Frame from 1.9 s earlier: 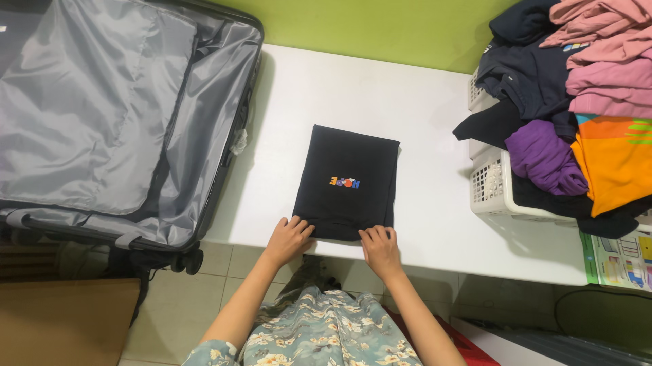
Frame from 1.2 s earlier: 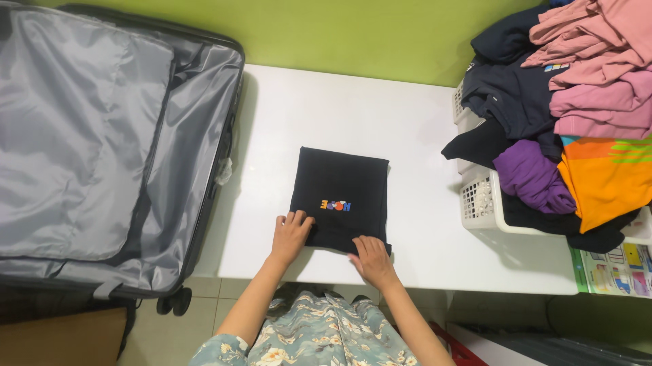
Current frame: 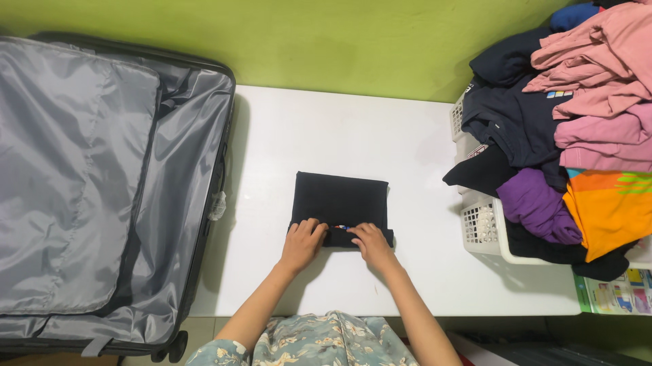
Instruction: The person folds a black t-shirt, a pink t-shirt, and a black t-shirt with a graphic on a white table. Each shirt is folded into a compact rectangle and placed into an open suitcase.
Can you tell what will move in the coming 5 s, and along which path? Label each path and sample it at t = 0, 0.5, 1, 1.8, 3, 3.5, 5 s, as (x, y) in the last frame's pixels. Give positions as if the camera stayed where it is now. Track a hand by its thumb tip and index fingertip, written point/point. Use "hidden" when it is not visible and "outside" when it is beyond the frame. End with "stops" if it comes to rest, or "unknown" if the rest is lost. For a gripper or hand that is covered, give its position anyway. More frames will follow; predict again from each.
black t-shirt with HOPE print: (341, 211) (342, 208) (343, 206) (338, 196) (339, 222) (338, 243) outside
left hand: (322, 236)/(323, 226) (326, 226)/(324, 219) (328, 227)/(334, 213) (327, 191)/(331, 184) (349, 208)/(348, 208) (345, 227)/(341, 226) outside/(65, 335)
right hand: (353, 240)/(348, 230) (343, 245)/(349, 223) (349, 227)/(348, 210) (338, 210)/(339, 186) (349, 216)/(351, 212) (350, 234)/(353, 211) outside/(102, 318)

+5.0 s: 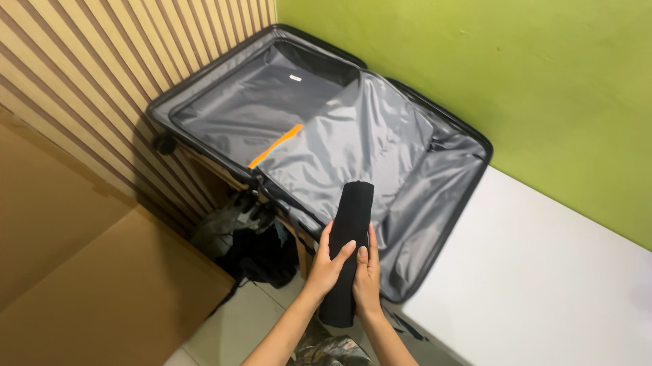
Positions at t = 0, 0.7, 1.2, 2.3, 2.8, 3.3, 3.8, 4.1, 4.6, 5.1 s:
black t-shirt with HOPE print: (347, 253) (298, 114) (260, 72) (265, 111) (255, 108) (259, 109) (248, 109) stops
left hand: (352, 241)/(338, 218) (321, 154)/(311, 140) (291, 115)/(288, 106) (289, 146)/(288, 138) (282, 157)/(290, 137) (284, 159)/(296, 141) (275, 160)/(287, 139) (275, 151)/(285, 128) (288, 159)/(303, 136) (336, 270)/(361, 248)
right hand: (362, 246)/(371, 224) (328, 154)/(339, 141) (294, 120)/(310, 107) (289, 157)/(296, 141) (279, 168)/(290, 155) (283, 170)/(293, 155) (273, 162)/(284, 149) (269, 149)/(278, 140) (293, 172)/(301, 165) (347, 278)/(360, 273)

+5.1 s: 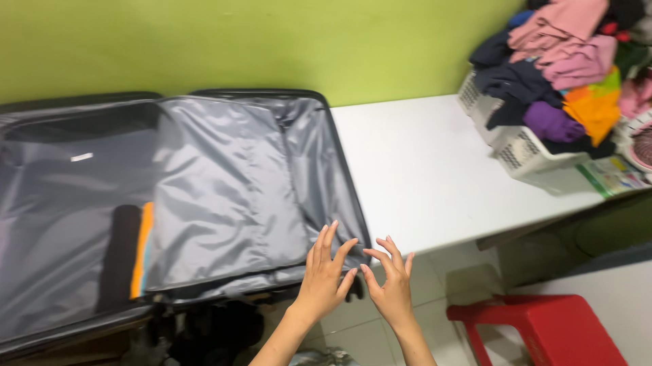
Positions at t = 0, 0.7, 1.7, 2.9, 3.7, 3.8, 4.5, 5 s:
mauve-pink t-shirt: (581, 63) (581, 63) (581, 63) (599, 54) (525, 88) (520, 97) (473, 162) (470, 160)
left hand: (354, 272)/(354, 241) (472, 252)/(482, 229) (528, 166)/(533, 149) (588, 86)/(595, 57) (517, 77)/(509, 75) (509, 84)/(501, 83) (443, 148)/(434, 148) (429, 141)/(425, 148)
right hand: (362, 267)/(365, 254) (470, 257)/(471, 247) (528, 167)/(529, 161) (601, 76)/(599, 70) (547, 98)/(559, 74) (539, 121)/(548, 89) (504, 135)/(502, 128) (506, 138)/(505, 128)

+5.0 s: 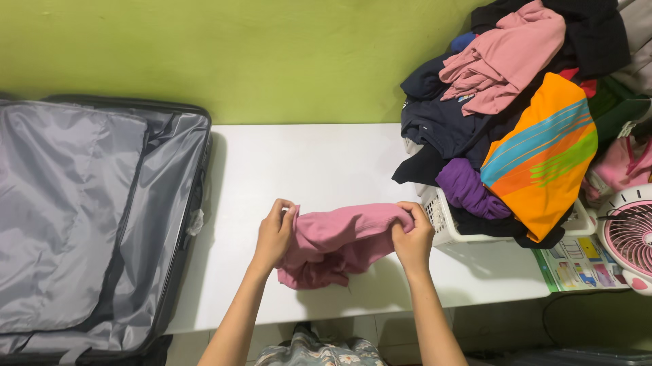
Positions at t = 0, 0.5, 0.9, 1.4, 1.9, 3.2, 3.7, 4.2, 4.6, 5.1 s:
mauve-pink t-shirt: (338, 242) (333, 265) (345, 287) (358, 343) outside (315, 323) (316, 260) (311, 224) (310, 217) (312, 218)
left hand: (292, 208)/(293, 213) (309, 231)/(319, 231) (368, 311)/(370, 300) (315, 352)/(323, 329) outside (245, 306)/(238, 299) (239, 203)/(227, 213) (249, 145)/(244, 150) (256, 144)/(252, 147) (266, 157)/(263, 151)
right hand: (398, 220)/(398, 207) (344, 295)/(361, 279) (365, 311)/(369, 298) (384, 341)/(393, 331) outside (411, 268)/(413, 271) (390, 227)/(407, 225) (378, 153)/(389, 157) (360, 149)/(370, 153) (347, 166)/(358, 170)

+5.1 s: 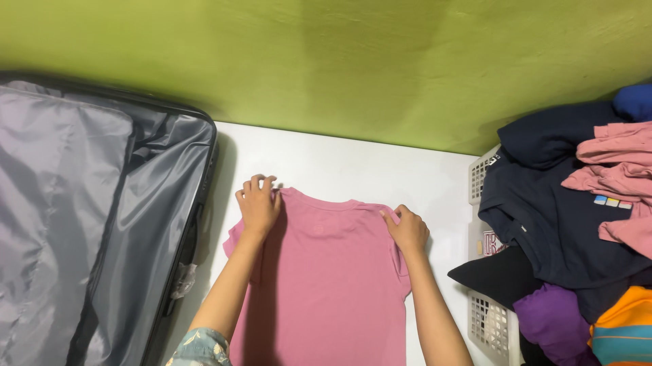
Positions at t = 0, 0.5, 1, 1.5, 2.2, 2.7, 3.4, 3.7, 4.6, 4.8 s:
mauve-pink t-shirt: (326, 287) (318, 284) (307, 284) (303, 286) (299, 286) (300, 281) (305, 292) (302, 290) (294, 297) (295, 294)
left hand: (277, 191)/(274, 181) (354, 210)/(354, 220) (354, 211)/(357, 199) (333, 234)/(322, 231) (320, 213)/(320, 205) (359, 201)/(352, 198) (350, 279)/(352, 262) (347, 341)/(345, 328) outside outside
right hand: (382, 213)/(396, 219) (379, 232)/(384, 232) (342, 234)/(341, 230) (348, 274)/(361, 264) (327, 290)/(330, 275) (345, 311)/(353, 302) outside/(379, 360) outside outside outside

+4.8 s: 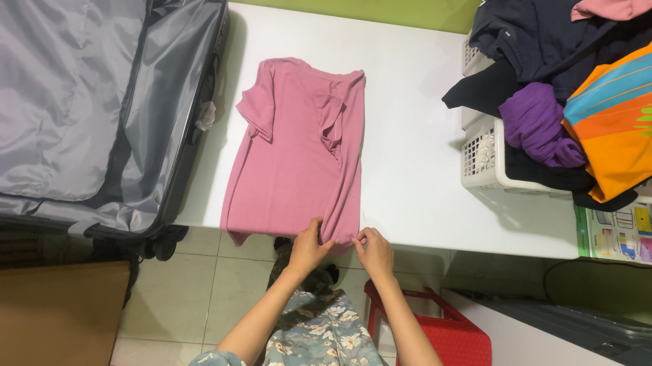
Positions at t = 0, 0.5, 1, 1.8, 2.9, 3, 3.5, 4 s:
mauve-pink t-shirt: (300, 155) (298, 154) (299, 158) (303, 168) (300, 161) (301, 158) (297, 162) (298, 166)
left hand: (334, 238)/(321, 222) (332, 208)/(322, 207) (332, 176)/(323, 175) (321, 122)/(308, 115) (291, 119)/(301, 122) (305, 119)/(311, 123) (349, 165)/(352, 157) (319, 141)/(321, 130)
right hand: (354, 239)/(361, 240) (356, 229)/(361, 229) (361, 205)/(365, 206) (369, 139)/(371, 136) (361, 98)/(358, 99) (363, 98)/(356, 99) (355, 110)/(361, 96) (353, 135)/(358, 138)

